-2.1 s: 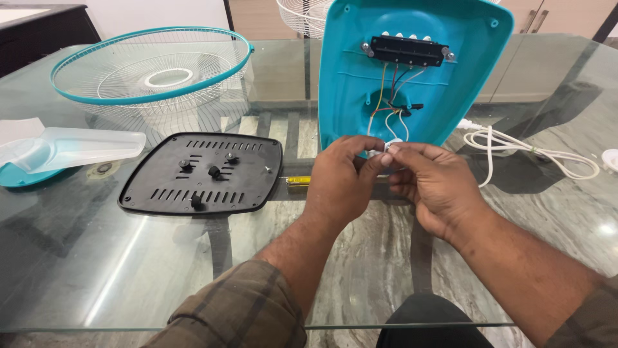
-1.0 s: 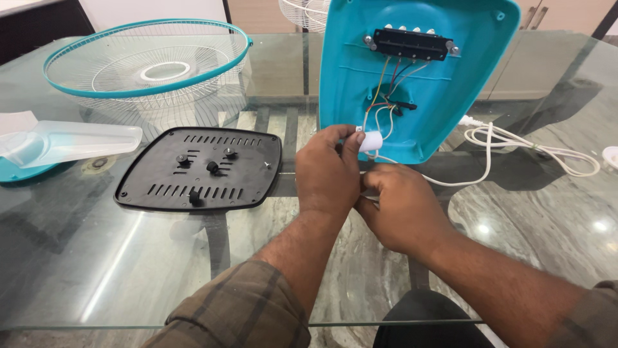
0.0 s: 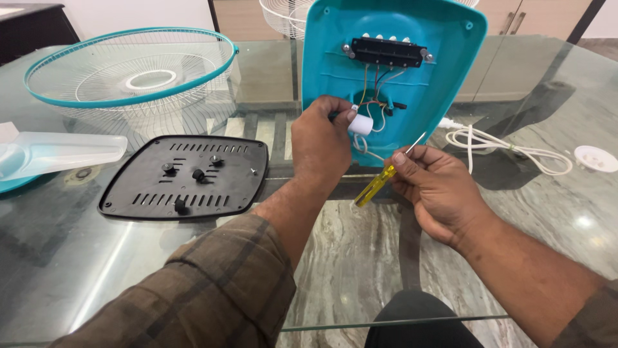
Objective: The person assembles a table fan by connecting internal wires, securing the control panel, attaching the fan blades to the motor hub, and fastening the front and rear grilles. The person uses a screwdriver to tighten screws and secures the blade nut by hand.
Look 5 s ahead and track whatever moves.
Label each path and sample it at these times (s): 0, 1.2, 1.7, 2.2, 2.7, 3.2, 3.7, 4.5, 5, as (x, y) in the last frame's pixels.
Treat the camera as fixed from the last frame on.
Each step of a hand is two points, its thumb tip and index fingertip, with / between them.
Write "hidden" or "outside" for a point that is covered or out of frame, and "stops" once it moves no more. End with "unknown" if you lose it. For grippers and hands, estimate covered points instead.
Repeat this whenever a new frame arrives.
yellow-handled screwdriver: (385, 175) (394, 172) (382, 158) (390, 148) (378, 146) (375, 149) (369, 152) (376, 143) (378, 145)
white cylindrical capacitor: (359, 124) (369, 119) (372, 120) (367, 122) (366, 118) (359, 120) (361, 120) stops
left hand: (352, 109)/(348, 109) (357, 102)/(359, 106) (362, 105)/(362, 107) (358, 108)/(358, 112) (352, 108)/(355, 111) (351, 108)/(351, 104) (353, 108)/(355, 106) (354, 109)/(358, 110) (357, 110)/(357, 111)
right hand: (400, 156)/(399, 159) (397, 138)/(382, 146) (378, 131)/(363, 137) (375, 123)/(364, 134) (372, 118)/(360, 126) (358, 119)/(357, 125) (367, 119)/(356, 124) (366, 114)/(361, 126) (368, 114)/(362, 127)

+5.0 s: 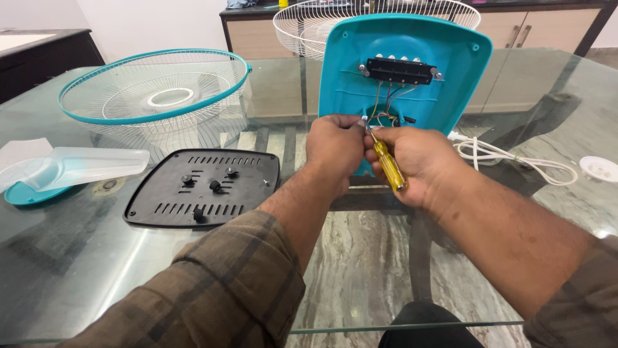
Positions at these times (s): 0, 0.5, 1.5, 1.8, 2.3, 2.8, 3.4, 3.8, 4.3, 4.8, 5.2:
yellow-handled screwdriver: (383, 156) (456, 168) (459, 150) (455, 150) (391, 176) (386, 161) (381, 158) (377, 157) (375, 156) stops
white cylindrical capacitor: (370, 130) (373, 133) (366, 134) (364, 133) (367, 132) (365, 130) (365, 129) (364, 131) (364, 131) (359, 130) (355, 129)
left hand: (363, 123)/(362, 124) (370, 118)/(364, 124) (362, 118)/(353, 124) (360, 120)/(355, 124) (359, 118)/(359, 120) (357, 119)/(359, 122) (357, 122)/(357, 123) (356, 123)/(357, 123) (356, 123)/(359, 122) (350, 120)/(351, 117) (347, 123)/(345, 150)
right hand: (373, 127)/(367, 139) (441, 123)/(460, 124) (433, 142)/(444, 127) (428, 141)/(450, 136) (384, 143)/(369, 152) (379, 138)/(371, 138) (373, 132)/(365, 138) (372, 133)/(361, 138) (373, 133)/(365, 133) (372, 133)/(365, 130) (373, 132)/(367, 126)

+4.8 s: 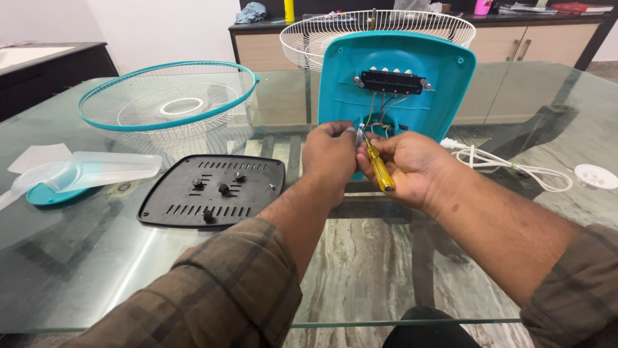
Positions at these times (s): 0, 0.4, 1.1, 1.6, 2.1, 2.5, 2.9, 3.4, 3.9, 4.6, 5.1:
yellow-handled screwdriver: (375, 160) (374, 158) (364, 154) (367, 158) (366, 154) (364, 154) (360, 153) (363, 163) (354, 154) (348, 132) (350, 148)
teal table fan body: (391, 101) (391, 101) (391, 101) (391, 101) (391, 101) (391, 101) (391, 101) (391, 101) (391, 101) (374, 100) (377, 100)
left hand: (352, 128)/(353, 126) (348, 130)/(347, 156) (366, 162)/(364, 175) (377, 152)/(367, 167) (363, 144)/(369, 157) (371, 146)/(365, 164) (371, 164)/(351, 166) (364, 163)/(368, 170) (362, 160)/(360, 171) (351, 160)/(347, 155) (349, 147)/(360, 155)
right hand: (373, 140)/(366, 137) (374, 139)/(369, 134) (369, 135)/(358, 139) (366, 127)/(361, 133) (368, 128)/(361, 135) (373, 144)/(362, 160) (362, 138)/(357, 150) (366, 143)/(355, 155) (412, 134)/(451, 121) (418, 144)/(416, 133) (417, 146)/(415, 131)

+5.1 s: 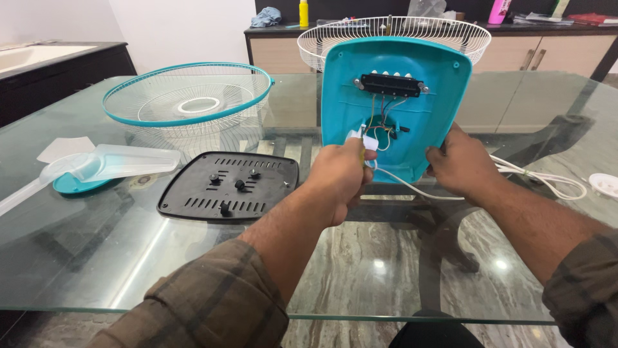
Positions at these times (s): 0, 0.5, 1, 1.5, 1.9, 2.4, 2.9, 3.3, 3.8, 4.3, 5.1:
yellow-handled screwdriver: (362, 150) (354, 140) (354, 149) (355, 138) (355, 145) (334, 139) (329, 120) (333, 127) (336, 128) (346, 151) (363, 170)
left hand: (361, 149)/(372, 157) (360, 147)/(340, 158) (350, 142)/(364, 162) (356, 144)/(346, 160) (359, 151)/(349, 153) (342, 140)/(338, 161) (333, 121)/(346, 135) (337, 128)/(352, 139) (340, 131)/(355, 144) (355, 158)/(350, 169) (370, 145)/(370, 163)
right hand: (428, 150)/(428, 136) (430, 149)/(428, 136) (428, 151)/(428, 137) (430, 152)/(426, 143) (428, 152)/(432, 136) (419, 167)/(449, 149) (398, 180)/(380, 149) (405, 172)/(385, 143) (410, 168)/(393, 142) (383, 179)/(373, 175) (372, 167)/(364, 174)

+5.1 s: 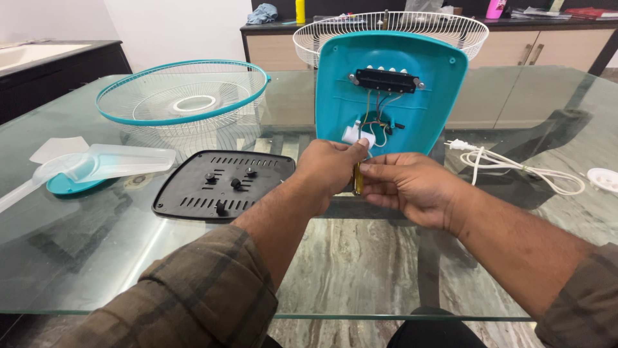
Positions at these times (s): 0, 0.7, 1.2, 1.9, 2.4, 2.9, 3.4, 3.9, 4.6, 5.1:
yellow-handled screwdriver: (358, 167) (357, 168) (356, 169) (355, 166) (352, 144) (349, 149) (299, 165) (129, 182) (112, 206) (99, 224)
left hand: (365, 141)/(365, 160) (361, 142)/(369, 159) (359, 142)/(367, 160) (363, 146)/(367, 156) (359, 145)/(362, 156) (353, 160)/(342, 168) (312, 170)/(302, 163) (145, 186)/(132, 188) (124, 206)/(87, 196) (180, 188)/(161, 174)
right hand: (367, 163)/(359, 171) (366, 166)/(360, 173) (364, 165)/(360, 174) (427, 131)/(465, 125) (425, 143)/(421, 131) (418, 153)/(426, 128) (369, 191)/(378, 185) (321, 200)/(327, 193) (305, 208)/(314, 205) (319, 213)/(324, 206)

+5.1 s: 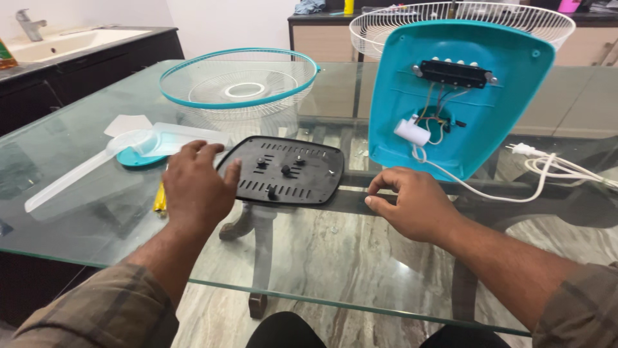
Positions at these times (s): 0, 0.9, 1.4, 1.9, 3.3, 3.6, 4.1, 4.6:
black vented base plate: (280, 170) (291, 179) (332, 201) (360, 209) stops
small silver screw: (330, 172) (330, 172) (378, 191) (426, 210) (415, 192) (413, 190) (415, 193) (416, 197)
black rubber foot: (286, 170) (286, 170) (286, 170) (286, 170) hidden (391, 191) (395, 196) (397, 199)
left hand: (235, 165)/(218, 150) (229, 190)/(235, 175) (268, 213)/(265, 197) (328, 214)/(328, 198) (390, 205)/(384, 194) (392, 200)/(387, 184) (397, 195)/(393, 180) (397, 198)/(393, 181)
right hand: (370, 202)/(375, 196) (362, 214)/(362, 182) (388, 209)/(400, 186) (415, 211)/(423, 208) (409, 195)/(404, 191) (407, 195)/(404, 190) (407, 195)/(405, 194) (410, 201)/(405, 198)

